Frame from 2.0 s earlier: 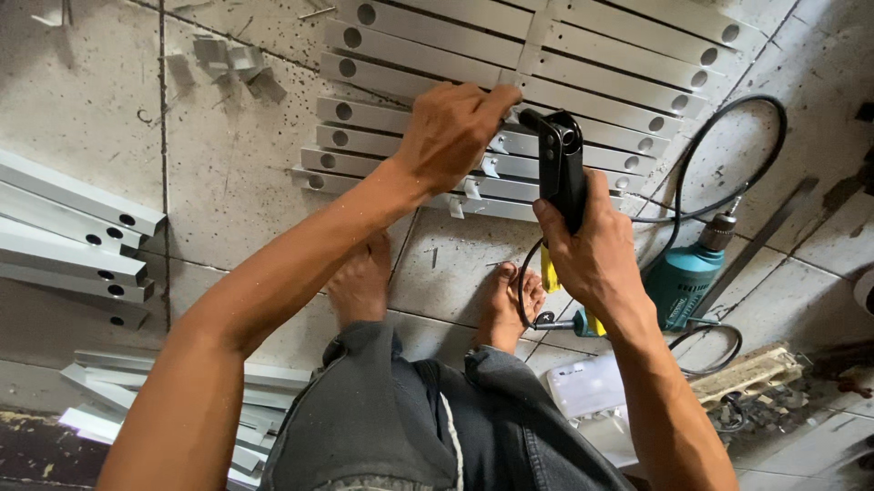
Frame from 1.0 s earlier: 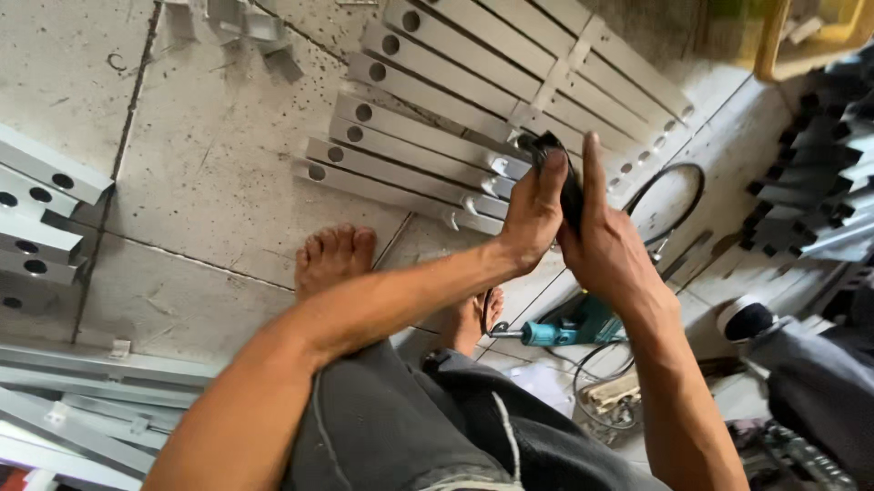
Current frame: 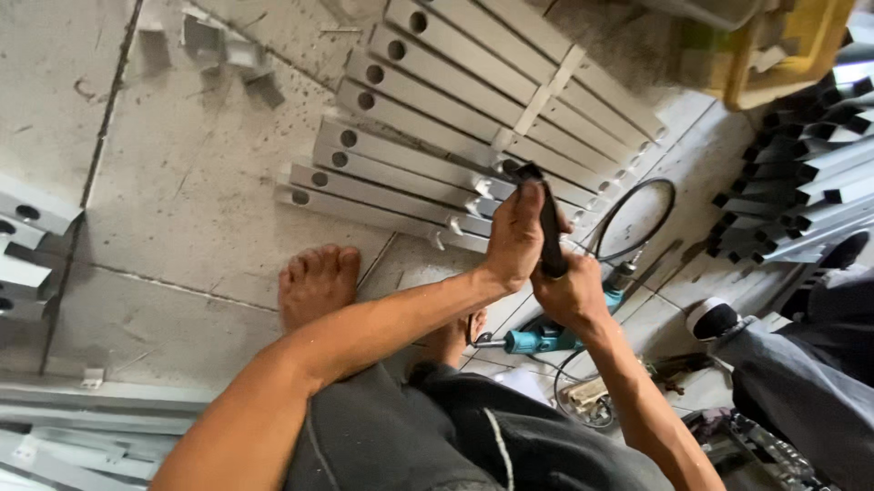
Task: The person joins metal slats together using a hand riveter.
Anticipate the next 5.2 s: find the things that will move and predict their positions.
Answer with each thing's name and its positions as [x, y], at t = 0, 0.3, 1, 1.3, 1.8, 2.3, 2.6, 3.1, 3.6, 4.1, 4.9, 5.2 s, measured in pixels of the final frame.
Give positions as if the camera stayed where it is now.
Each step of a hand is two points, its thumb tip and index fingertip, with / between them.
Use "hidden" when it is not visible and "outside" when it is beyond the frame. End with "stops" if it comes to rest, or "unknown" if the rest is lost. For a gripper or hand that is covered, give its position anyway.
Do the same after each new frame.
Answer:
black hand riveter with yellow grips: [549, 229] [551, 235] [549, 241] [554, 228] [531, 210] [441, 301] [415, 287] [446, 279] [464, 322] [603, 309] [572, 233] [566, 231]
grey metal slat with bracket: [501, 138] [501, 138] [501, 138] [501, 138] [501, 138] [501, 138] [501, 138] [501, 138] [501, 138] [501, 138] [520, 152] [519, 152]
small silver blind rivet: hidden hidden hidden hidden hidden hidden outside [534, 290] [508, 307] [582, 225] [546, 158] [538, 159]
left hand: [534, 177]/[563, 220] [528, 178]/[560, 217] [534, 183]/[558, 218] [537, 188]/[519, 179] [568, 280]/[534, 269] [434, 331]/[425, 319] [405, 318]/[413, 301] [436, 310]/[430, 279] [507, 364]/[477, 314] [512, 174]/[518, 160] [520, 169]/[514, 157] [508, 153]/[514, 153]
right hand: [536, 267]/[546, 279] [530, 303]/[560, 249] [513, 296]/[532, 286] [522, 260]/[543, 279] [543, 357]/[540, 357] outside outside [547, 290]/[560, 278] [527, 367]/[548, 315] [570, 325]/[581, 300] [553, 246]/[575, 238] [551, 243]/[569, 230]

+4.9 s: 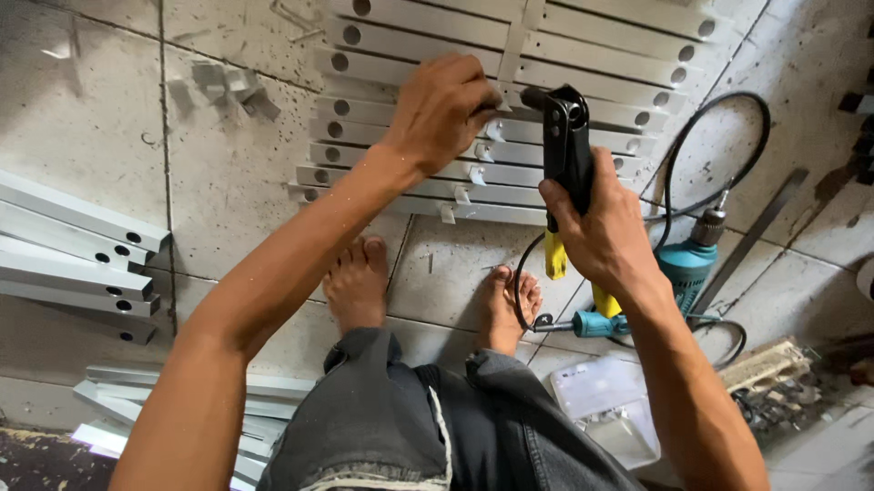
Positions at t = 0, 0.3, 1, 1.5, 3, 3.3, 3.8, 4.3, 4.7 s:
black hand riveter with yellow grips: [569, 170] [562, 169] [547, 145] [558, 155] [570, 163] [566, 164] [591, 167] [407, 124] [432, 246]
left hand: [506, 116]/[491, 104] [489, 103]/[493, 100] [498, 133]/[491, 111] [524, 89]/[568, 131] [527, 92]/[566, 130] [527, 98]/[562, 127] [544, 119]/[562, 99] [415, 186]/[431, 164] [430, 278]/[425, 256]
right hand: [546, 188]/[579, 177] [541, 185]/[570, 169] [533, 168]/[556, 87] [543, 245]/[560, 231] [565, 223]/[585, 228] [541, 265]/[564, 242] [561, 223]/[577, 250] [561, 211]/[508, 161] outside

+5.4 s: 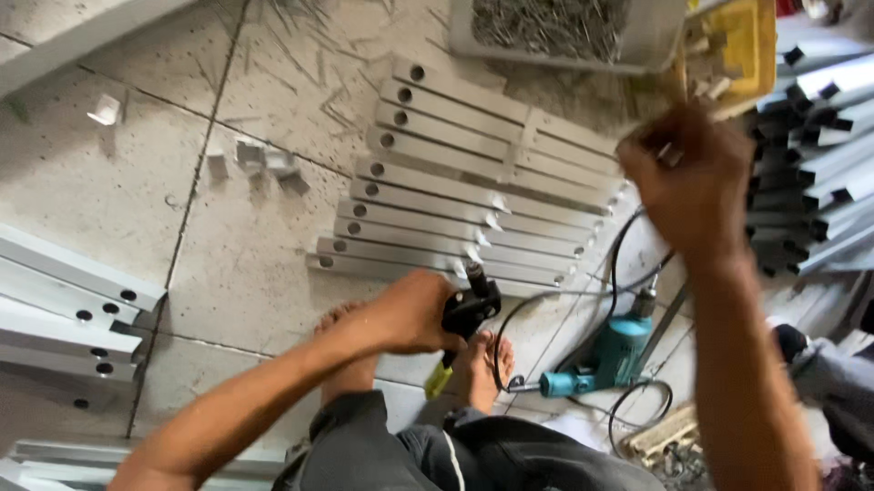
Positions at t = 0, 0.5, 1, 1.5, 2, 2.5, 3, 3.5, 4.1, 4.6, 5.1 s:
black hand riveter with yellow grips: [462, 316] [475, 342] [472, 338] [597, 328] [568, 247] [569, 250] [569, 251] [572, 244] [569, 231] [567, 219] [563, 234]
small silver blind rivet: [624, 147] [539, 337] [511, 310] [580, 237] [536, 181] [535, 188] [535, 189] [533, 180] hidden hidden hidden
left hand: [456, 346]/[451, 327] [462, 365]/[464, 340] [479, 375]/[465, 343] [555, 255]/[559, 250] [491, 168]/[499, 168] [494, 178]/[485, 180] [503, 192]/[519, 170] [504, 163]/[535, 146] [492, 168]/[536, 133] [562, 246]/[542, 226] [543, 175]/[575, 212]
right hand: [627, 141]/[647, 76] [546, 332]/[554, 309] [521, 374]/[531, 316] [558, 346]/[550, 312] [551, 263]/[570, 250] [554, 268]/[572, 262] [556, 268]/[569, 261] [561, 257]/[575, 254] [558, 245]/[574, 243] [563, 237]/[579, 171] [552, 285]/[567, 289]

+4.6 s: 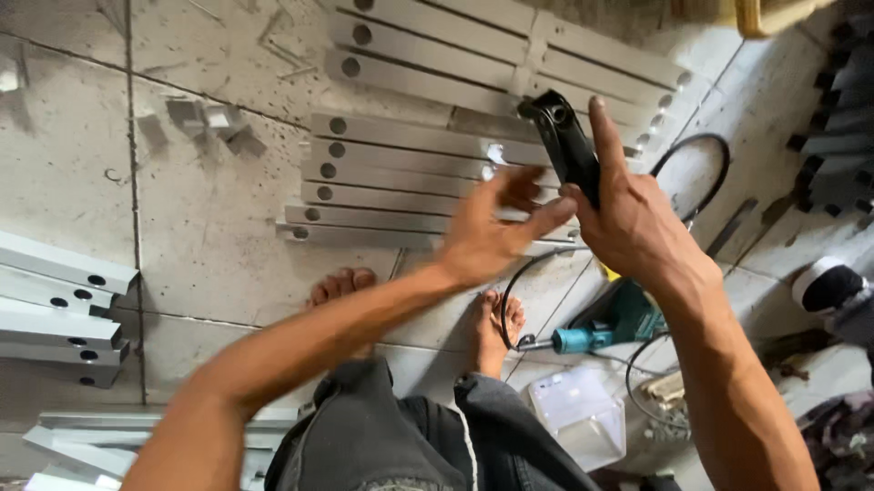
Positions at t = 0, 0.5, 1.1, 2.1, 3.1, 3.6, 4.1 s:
black hand riveter with yellow grips: [579, 166] [577, 179] [582, 178] [585, 180] [523, 252] [478, 285] [457, 283]
left hand: [568, 209]/[548, 174] [548, 107]/[591, 154] [546, 119]/[582, 152] [551, 114]/[578, 144] [586, 220]/[580, 228] [496, 324]/[482, 288] [469, 315]/[457, 279]
right hand: [572, 191]/[597, 98] [564, 238]/[582, 243] [573, 244]/[589, 242] [612, 265]/[609, 254] [493, 311]/[510, 323] unknown

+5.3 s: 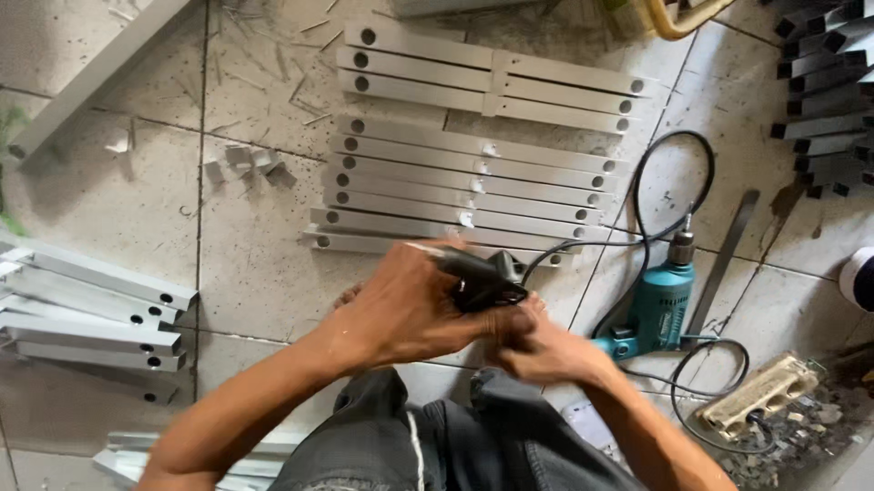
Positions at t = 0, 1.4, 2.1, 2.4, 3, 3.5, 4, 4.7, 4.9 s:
black hand riveter with yellow grips: [489, 289] [562, 163] [554, 155] [555, 156] [556, 151] [562, 149] [560, 158] [580, 161] [512, 214]
small silver blind rivet: [423, 248] [503, 96] hidden hidden hidden hidden hidden hidden hidden
left hand: [534, 321]/[485, 306] [503, 105]/[495, 95] [477, 89]/[483, 89] [532, 172]/[509, 139] [528, 100]/[559, 130] [522, 97]/[540, 136] [521, 100]/[554, 132] [561, 144]/[560, 119] [544, 201]/[553, 213]
right hand: [490, 354]/[496, 319] [552, 194]/[556, 195] [543, 182]/[558, 189] [555, 191]/[562, 196] [550, 227]/[569, 176] [593, 195]/[579, 212] [554, 231]/[590, 233] [552, 210]/[584, 233] [490, 292]/[488, 295]

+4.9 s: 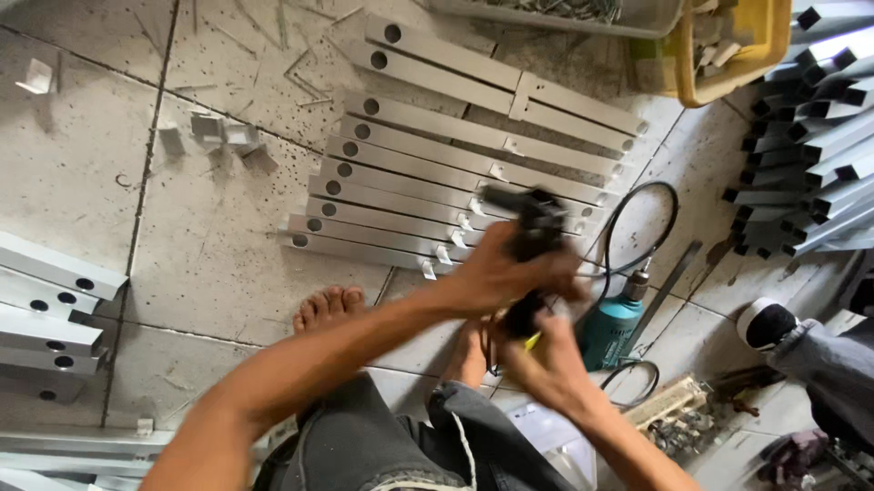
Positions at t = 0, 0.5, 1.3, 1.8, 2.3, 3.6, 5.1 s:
black hand riveter with yellow grips: [533, 259] [427, 319] [413, 334] [419, 351] [516, 319] [617, 205] [594, 174]
small silver blind rivet: hidden hidden [457, 324] [469, 352] [440, 275] [575, 124] [543, 105]
left hand: [578, 261]/[577, 268] [435, 350]/[439, 319] [415, 360]/[401, 335] [425, 375]/[407, 350] [544, 347]/[545, 281] [522, 136]/[539, 130] [509, 102]/[536, 84]
right hand: [496, 331]/[489, 330] outside [475, 326]/[470, 322] [480, 348]/[485, 347] [486, 378]/[513, 284] [605, 221]/[607, 218] [581, 185]/[591, 170]

